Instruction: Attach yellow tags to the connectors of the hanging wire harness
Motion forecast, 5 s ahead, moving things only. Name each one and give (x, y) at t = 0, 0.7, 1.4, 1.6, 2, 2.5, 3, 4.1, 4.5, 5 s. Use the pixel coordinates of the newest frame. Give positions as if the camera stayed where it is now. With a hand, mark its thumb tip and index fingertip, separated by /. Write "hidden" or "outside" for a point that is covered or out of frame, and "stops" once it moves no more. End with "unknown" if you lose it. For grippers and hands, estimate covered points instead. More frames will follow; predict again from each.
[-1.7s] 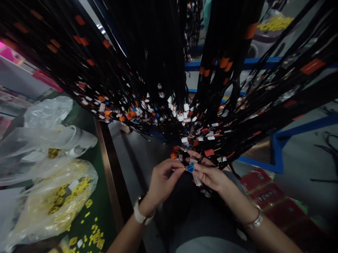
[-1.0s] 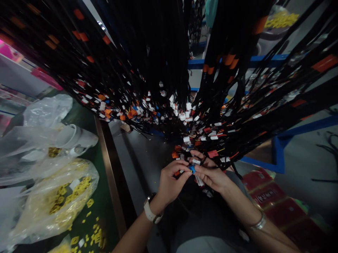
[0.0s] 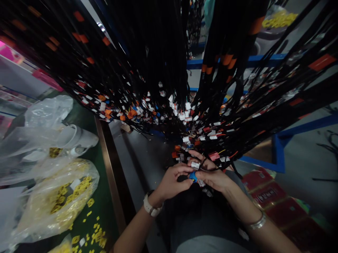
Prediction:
wire with small blue connector: (193, 176) (193, 177) (169, 172) (154, 176) (135, 201) (119, 224) (136, 170) hidden hidden hidden
harness bunch with large orange and blue connectors: hidden hidden hidden hidden (202, 175) (202, 175) (202, 175) (202, 175) (199, 189) (197, 198)
left hand: (194, 181)/(197, 172) (195, 181)/(197, 173) (166, 173)/(173, 169) (150, 178)/(160, 174) (130, 204)/(141, 195) (103, 232)/(125, 215) (130, 169)/(145, 166) (195, 183)/(201, 179) (204, 195)/(205, 187) (202, 198)/(198, 191)
right hand: (197, 175)/(192, 151) (197, 175)/(191, 153) (189, 192)/(186, 164) (195, 204)/(188, 181) (238, 175)/(237, 164) (223, 163)/(215, 158) (223, 160)/(220, 166) (213, 172)/(212, 162) (219, 184)/(215, 175) (217, 174)/(220, 169)

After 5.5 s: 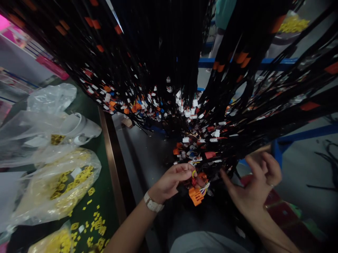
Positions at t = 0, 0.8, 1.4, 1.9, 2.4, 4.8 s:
harness bunch with large orange and blue connectors: (198, 191) (235, 205) (313, 197) (329, 212) (303, 234) (243, 176)
left hand: (192, 173)/(195, 174) (187, 162)/(189, 164) (195, 161)/(200, 159) (212, 167)/(215, 163) (211, 171)/(213, 167) (78, 191)/(74, 186)
right hand: (224, 171)/(246, 157) (237, 180)/(231, 175) (279, 159)/(271, 159) (306, 168)/(287, 169) (258, 175)/(252, 174) (237, 164)/(230, 165)

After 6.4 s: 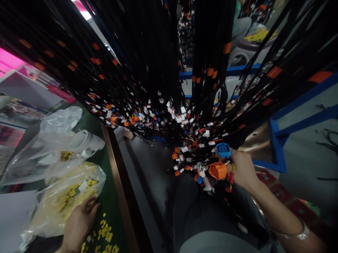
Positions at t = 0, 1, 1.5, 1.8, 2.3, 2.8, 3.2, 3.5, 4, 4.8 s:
harness bunch with large orange and blue connectors: (221, 164) (211, 177) (208, 175) (208, 175) (209, 177) (211, 178) (211, 178) (211, 177) (203, 171) (201, 165)
yellow grid tag: hidden (209, 166) (205, 165) (206, 167) (206, 168) (210, 174) (211, 175) (211, 174) (201, 165) (198, 158)
right hand: (221, 159)/(218, 160) (212, 159)/(212, 163) (209, 157)/(211, 162) (209, 157)/(211, 161) (209, 158)/(210, 160) (209, 157)/(211, 163) (208, 156)/(211, 161) (208, 157)/(211, 162) (206, 154)/(212, 159) (206, 154)/(211, 156)

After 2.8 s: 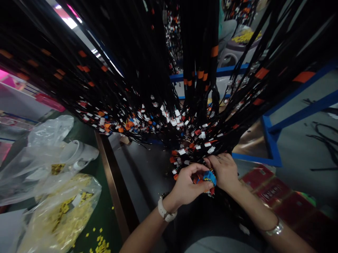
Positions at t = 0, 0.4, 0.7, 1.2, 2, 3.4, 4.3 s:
harness bunch with large orange and blue connectors: (210, 181) (210, 181) (209, 180) (201, 175) (198, 168) hidden (226, 161)
yellow grid tag: (208, 179) (209, 179) (208, 178) (199, 169) (196, 161) hidden (227, 149)
yellow grid tag: hidden hidden hidden hidden hidden (201, 163) (208, 177)
left hand: (215, 186)/(210, 172) (215, 186)/(207, 174) (215, 184)/(207, 171) (127, 201)/(127, 196) (102, 248)/(102, 243) (205, 169)/(199, 162) (204, 181)/(210, 176)
right hand: (206, 160)/(209, 165) (205, 159)/(208, 164) (205, 160)/(209, 165) (203, 157)/(209, 162) (203, 156)/(208, 158) unknown

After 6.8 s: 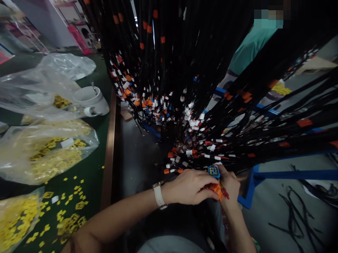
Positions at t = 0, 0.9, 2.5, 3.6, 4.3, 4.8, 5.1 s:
harness bunch with large orange and blue connectors: (217, 183) (215, 180) (221, 190) (226, 196) (224, 193) (229, 195) (233, 196)
yellow grid tag: (213, 171) (211, 166) (227, 183) (229, 188) (227, 186) (234, 190) (238, 193)
yellow grid tag: hidden (215, 185) (218, 201) (227, 210) (224, 206) (229, 211) (233, 214)
small yellow tag: hidden hidden hidden hidden hidden (214, 182) (222, 178)
left hand: (221, 199)/(220, 188) (223, 196)/(219, 182) (211, 181)/(217, 174) (118, 174)/(118, 174) (82, 195)/(83, 193) (214, 184)/(218, 183) (224, 180)/(222, 176)
right hand: (213, 171)/(212, 170) (211, 173)/(212, 174) (213, 179)/(213, 174) (213, 189)/(215, 185) (213, 185)/(214, 184) unknown

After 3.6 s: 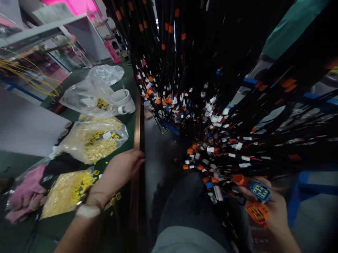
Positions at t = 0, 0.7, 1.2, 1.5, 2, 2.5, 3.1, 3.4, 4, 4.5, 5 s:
harness bunch with large orange and blue connectors: (255, 198) (252, 195) (259, 198) (264, 200) (251, 193) (249, 195) (251, 196) (250, 195) (249, 194) (248, 193) (245, 191)
yellow grid tag: (260, 190) (257, 188) (266, 194) (272, 197) (257, 190) (252, 194) (254, 194) (254, 192) (253, 191) (251, 191) (248, 191)
yellow grid tag: (256, 213) (252, 208) (259, 214) (264, 218) (248, 206) (247, 207) (248, 207) (246, 206) (246, 205) (244, 204) (241, 203)
small yellow tag: hidden hidden (240, 178) (250, 177) (239, 172) (239, 177) (241, 177) (241, 175) (236, 173) stops
left hand: (145, 162)/(144, 162) (119, 175)/(119, 174) (240, 180)/(245, 180) (252, 178)/(250, 175) (241, 169)/(237, 171) (242, 175)/(235, 174) (240, 174)/(242, 176) (240, 174)/(246, 177) (239, 170)/(233, 171) stops

